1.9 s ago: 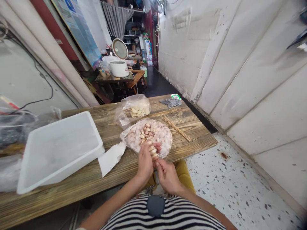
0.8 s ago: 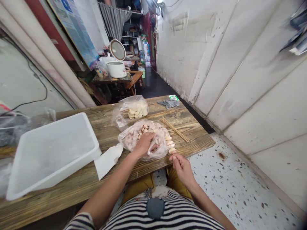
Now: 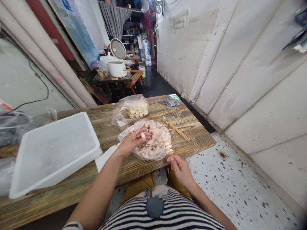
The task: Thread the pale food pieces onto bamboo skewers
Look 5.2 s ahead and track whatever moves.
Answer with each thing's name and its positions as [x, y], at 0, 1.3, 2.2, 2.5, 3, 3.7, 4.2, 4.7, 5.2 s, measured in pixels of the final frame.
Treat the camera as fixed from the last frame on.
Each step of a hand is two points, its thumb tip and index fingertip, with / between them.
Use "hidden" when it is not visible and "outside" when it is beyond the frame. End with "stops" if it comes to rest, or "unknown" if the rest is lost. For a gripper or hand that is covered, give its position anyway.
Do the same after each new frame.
bamboo skewer with garlic cloves: [168, 146] [157, 149] [156, 148] [157, 141] [175, 127] [178, 119] stops
bundle of bamboo skewers: [176, 129] [176, 129] [176, 129] [176, 129] [176, 129] [172, 126] [174, 124] [166, 141] [196, 146]
pale garlic clove: [143, 135] [147, 137] [147, 139] [153, 134] [174, 122] [176, 115] [176, 115] hidden hidden
left hand: [147, 139]/[148, 130] [148, 138]/[145, 137] [147, 140]/[147, 138] [146, 142]/[146, 135] [138, 154]/[138, 148] [141, 161]/[143, 156] [145, 160]/[147, 157] unknown
right hand: [171, 158]/[168, 163] [165, 162]/[161, 169] [163, 162]/[159, 168] [163, 156]/[159, 160] [180, 137]/[179, 137] [179, 134]/[180, 134] [179, 133]/[178, 133] [172, 161]/[168, 157] [191, 163]/[187, 168]

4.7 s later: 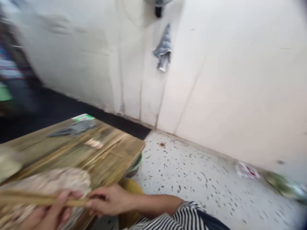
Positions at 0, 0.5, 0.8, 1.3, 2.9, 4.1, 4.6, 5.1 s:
bundle of bamboo skewers: [43, 200] [95, 172] [64, 190] [38, 202] [84, 163] [79, 160] [80, 160] [84, 165]
single bamboo skewer: hidden hidden hidden hidden [79, 207] hidden hidden [55, 206]
right hand: [86, 208]/[81, 207] [110, 189]/[109, 197] [92, 198]/[96, 205] [93, 201]/[100, 206] [70, 203]/outside [96, 166]/[96, 165] [90, 166]/[89, 165] [79, 202]/[65, 205]

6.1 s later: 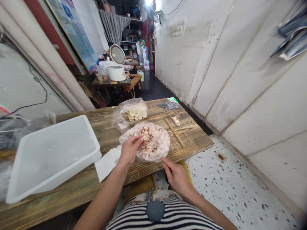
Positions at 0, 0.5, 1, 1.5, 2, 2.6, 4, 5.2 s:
pale garlic clove: [143, 137] [144, 133] [145, 139] [148, 137] [149, 138] [152, 139] [162, 157] [163, 158]
left hand: [144, 138]/[143, 137] [146, 139]/[145, 135] [145, 138]/[142, 139] [146, 139]/[147, 137] [147, 140]/[148, 137] [149, 141]/[149, 139] [148, 137]/[151, 135] [147, 138]/[150, 137]
right hand: [165, 166]/[159, 159] [168, 165]/[162, 159] [166, 166]/[159, 160] [163, 163]/[156, 158] [164, 164]/[157, 159] [164, 163]/[158, 162] [164, 162]/[159, 165] [164, 163]/[160, 167]

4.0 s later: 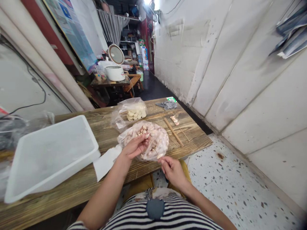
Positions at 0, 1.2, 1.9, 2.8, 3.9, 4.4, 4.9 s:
right hand: [162, 161]/[158, 164] [162, 162]/[158, 166] [162, 162]/[157, 166] [163, 162]/[158, 165] [165, 162]/[161, 167] [164, 163]/[161, 170] [164, 163]/[160, 168]

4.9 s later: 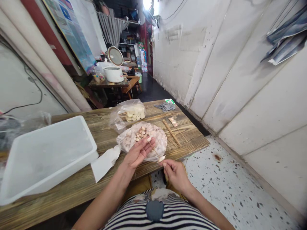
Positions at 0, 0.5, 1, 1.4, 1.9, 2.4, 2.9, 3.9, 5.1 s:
single bamboo skewer: [158, 153] [157, 154] [158, 148] [166, 145] [162, 148] [159, 149] [156, 149] [157, 149] [158, 151]
pale garlic clove: [162, 158] [161, 159] [161, 153] [169, 151] [166, 153] [164, 155] stops
pale garlic clove: [149, 139] [150, 140] [159, 149] [168, 147] [164, 150] [162, 151] stops
pale garlic clove: hidden hidden hidden hidden hidden [144, 133] [148, 136] [148, 136] [149, 138]
left hand: [147, 141]/[149, 138] [149, 143]/[149, 141] [158, 150]/[161, 147] [142, 138]/[144, 135] [148, 139]/[149, 139] [148, 136]/[148, 137] [148, 137]/[150, 136] [146, 137]/[148, 135] [147, 140]/[148, 138]
right hand: [163, 163]/[159, 168] [162, 164]/[158, 167] [162, 156]/[160, 164] [169, 154]/[165, 157] [167, 157]/[163, 160] [164, 159]/[161, 162] [161, 159]/[158, 163] [161, 159]/[158, 164] [163, 160]/[159, 165]

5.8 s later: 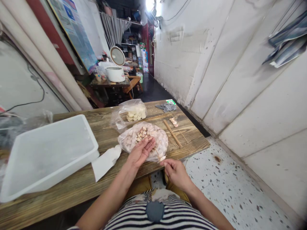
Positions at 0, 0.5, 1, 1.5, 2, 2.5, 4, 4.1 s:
single bamboo skewer: [159, 153] [159, 153] [159, 148] [166, 144] [161, 149] [156, 151] stops
pale garlic clove: [163, 158] [163, 158] [161, 153] [168, 149] [165, 153] [160, 156] stops
pale garlic clove: [161, 155] [161, 155] [160, 150] [167, 146] [163, 151] [159, 153] stops
pale garlic clove: [150, 139] [152, 140] [158, 146] [166, 143] [161, 148] [157, 150] stops
left hand: [147, 140]/[149, 137] [150, 141]/[151, 139] [155, 146]/[157, 143] [141, 135]/[142, 133] [148, 137]/[148, 135] [147, 135]/[146, 135] [147, 139]/[148, 136] [147, 139]/[148, 136]
right hand: [164, 162]/[160, 168] [163, 163]/[160, 168] [162, 157]/[159, 163] [168, 152]/[165, 155] [165, 156]/[162, 160] [161, 160]/[158, 164] [162, 161]/[160, 167] [162, 161]/[160, 167]

